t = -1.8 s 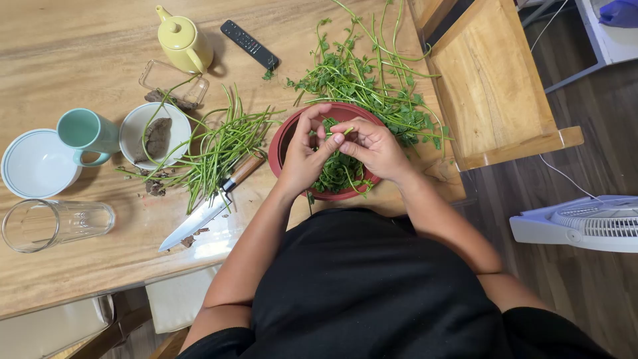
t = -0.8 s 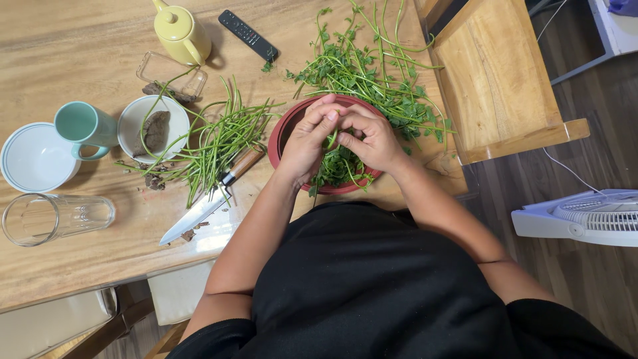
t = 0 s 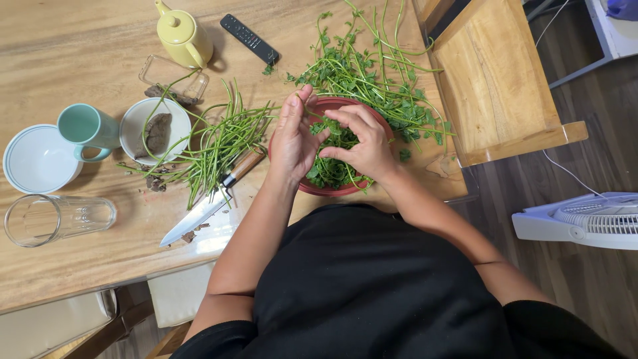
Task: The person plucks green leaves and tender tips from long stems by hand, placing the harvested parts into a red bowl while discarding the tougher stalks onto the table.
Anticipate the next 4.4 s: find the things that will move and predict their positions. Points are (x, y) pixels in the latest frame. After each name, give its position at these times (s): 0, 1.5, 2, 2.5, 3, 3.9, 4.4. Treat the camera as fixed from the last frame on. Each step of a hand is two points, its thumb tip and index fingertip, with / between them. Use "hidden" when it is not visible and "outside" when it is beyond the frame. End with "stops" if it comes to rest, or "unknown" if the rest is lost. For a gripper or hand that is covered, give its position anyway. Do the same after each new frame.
long green plant stem: (311, 118) (294, 124) (306, 120) (246, 98) (266, 109) (237, 113) (192, 102)
left hand: (294, 99)/(306, 91) (252, 98)/(268, 73) (316, 123)/(326, 121) (251, 95)/(266, 96) (271, 103)/(285, 104) (224, 99)/(239, 99) (195, 95)/(211, 94)
right hand: (321, 152)/(329, 114) (323, 159)/(313, 140) (328, 148)/(331, 143) (359, 142)/(343, 123) (318, 149)/(321, 144) (335, 142)/(336, 114) (352, 135)/(353, 132)

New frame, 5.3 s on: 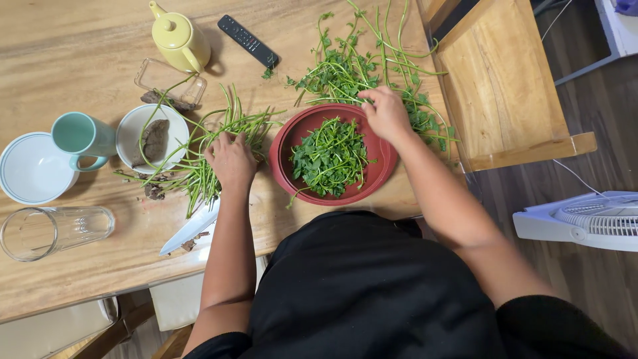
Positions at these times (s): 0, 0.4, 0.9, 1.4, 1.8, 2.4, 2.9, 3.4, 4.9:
long leafy green stem: hidden (375, 88) (427, 27) (455, 18) (462, 31) (490, 38) (483, 68) (388, 71) (378, 134)
curved stem with small leaves: hidden hidden hidden (356, 67) (351, 35) (315, 3) (248, 52) stops
left hand: (247, 144)/(243, 131) (274, 148)/(263, 128) (305, 166)/(308, 166) (371, 121)/(366, 76) (343, 51)/(316, 26) outside (347, 56)/(338, 44) (340, 86)/(350, 81) (355, 149)/(358, 142)
right hand: (361, 107)/(359, 96) (368, 93)/(369, 94) (437, 24)/(443, 26) (487, 14)/(484, 23) (489, 30)/(485, 34) (510, 39)/(507, 42) (504, 61)/(491, 65) (389, 119)/(390, 115) (444, 71)/(442, 69)

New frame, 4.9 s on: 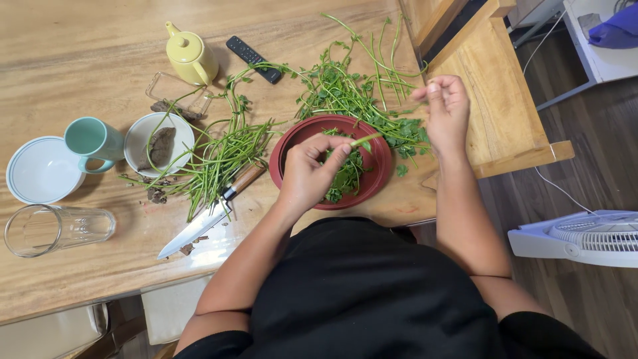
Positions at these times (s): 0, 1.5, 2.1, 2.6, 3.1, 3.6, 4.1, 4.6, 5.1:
long leafy green stem: (371, 138) (334, 113) (346, 125) (373, 121) (380, 117) (348, 122) (312, 123) (303, 110) (288, 122)
left hand: (350, 151)/(353, 145) (326, 116)/(332, 118) (343, 140)/(341, 123) (330, 132)/(328, 132) (315, 163)/(311, 152) (344, 131)/(343, 128) (309, 112)/(312, 114) (304, 113)/(306, 115) (272, 109)/(275, 112)
right hand: (431, 84)/(430, 83) (326, 146)/(322, 144) (349, 135)/(346, 134) (377, 114)/(377, 115) (384, 110)/(388, 111) (354, 136)/(351, 112) (363, 133)/(363, 127) (327, 147)/(326, 128) (342, 152)/(340, 144)

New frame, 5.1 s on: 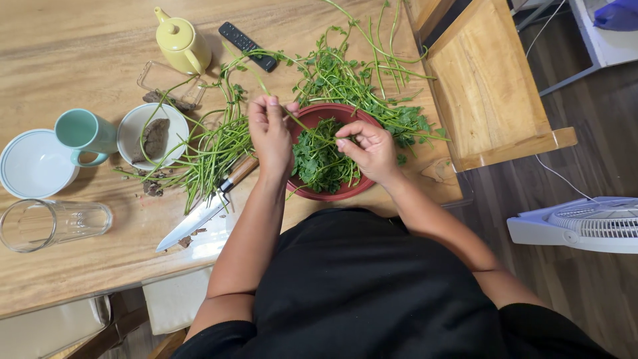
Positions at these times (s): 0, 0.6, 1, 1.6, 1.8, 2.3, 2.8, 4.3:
long leafy green stem: (287, 113) (253, 99) (272, 103) (280, 110) (295, 150) (319, 133) (281, 129) (279, 109)
left hand: (270, 99)/(274, 102) (242, 88)/(245, 90) (265, 94)/(270, 94) (275, 97)/(275, 96) (276, 103)/(279, 90) (272, 135)/(311, 131) (278, 121)/(284, 115) (282, 112)/(285, 102)
right hand: (342, 144)/(340, 135) (364, 121)/(355, 112) (340, 123)/(324, 130) (339, 161)/(333, 157) (337, 159)/(333, 155) (335, 139)/(332, 133) (333, 155)/(328, 149) (332, 143)/(330, 145)

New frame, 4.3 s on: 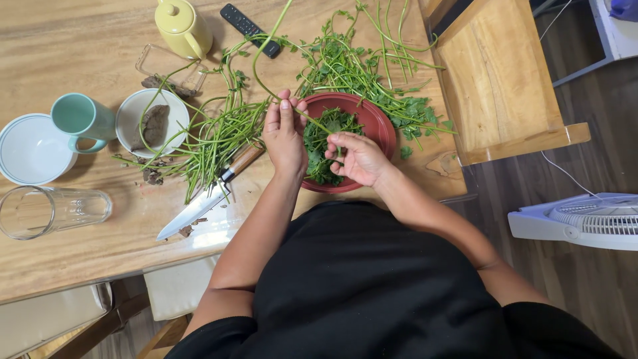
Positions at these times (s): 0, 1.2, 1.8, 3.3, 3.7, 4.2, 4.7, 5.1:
long leafy green stem: (279, 100) (321, 137) (330, 125) (337, 140) (221, 112) hidden hidden hidden
green stem with broad leaves: hidden hidden hidden hidden hidden (373, 97) (446, 22) (370, 71)
left hand: (283, 103)/(286, 92) (286, 141)/(290, 115) (316, 121)/(318, 109) (314, 149)/(316, 144) (234, 120)/(235, 114) (264, 137)/(262, 116) (296, 104)/(299, 94) (331, 80)/(356, 62)
right hand: (335, 136)/(333, 138) (344, 132)/(345, 116) (343, 124)/(350, 100) (363, 132)/(362, 133) (366, 141)/(354, 127) (367, 106)/(366, 100) (451, 13)/(450, 7) (378, 94)/(382, 84)

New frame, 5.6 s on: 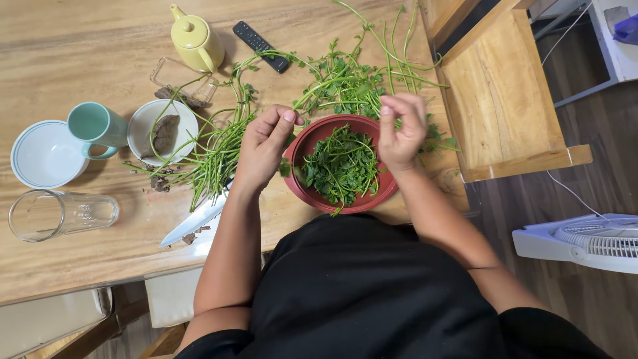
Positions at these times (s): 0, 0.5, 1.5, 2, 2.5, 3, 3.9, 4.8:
green stem with broad leaves: (319, 98) (343, 108) (342, 135) (352, 154) (344, 140) (343, 137) (320, 143) (301, 138)
left hand: (291, 113)/(299, 125) (313, 130)/(319, 143) (334, 142)/(325, 145) (348, 158)/(343, 161) (338, 149)/(325, 145) (344, 140)/(340, 135) (321, 114)/(322, 115) (275, 92)/(280, 95)
right hand: (381, 108)/(379, 102) (376, 96)/(382, 83) (359, 132)/(356, 125) (388, 109)/(389, 108) (346, 145)/(337, 118) (341, 144)/(338, 143) (320, 155)/(326, 148) (319, 164)/(315, 151)

